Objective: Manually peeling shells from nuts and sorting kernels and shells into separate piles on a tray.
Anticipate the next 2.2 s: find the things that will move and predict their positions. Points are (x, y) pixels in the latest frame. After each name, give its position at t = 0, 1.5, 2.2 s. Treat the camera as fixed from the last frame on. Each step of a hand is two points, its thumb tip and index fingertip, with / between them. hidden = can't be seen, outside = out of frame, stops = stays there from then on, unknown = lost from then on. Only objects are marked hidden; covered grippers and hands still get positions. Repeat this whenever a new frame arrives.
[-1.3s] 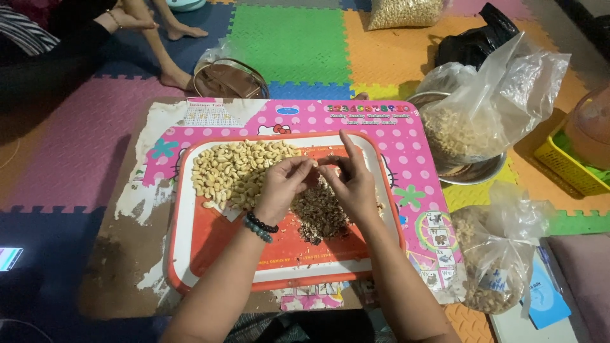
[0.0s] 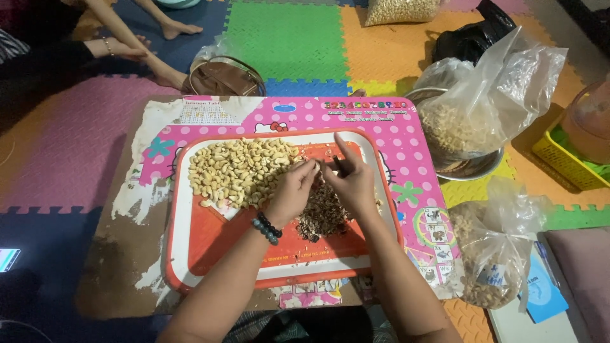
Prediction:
right hand: (323, 167)/(337, 134) (323, 164)/(349, 128) (319, 173)/(330, 135)

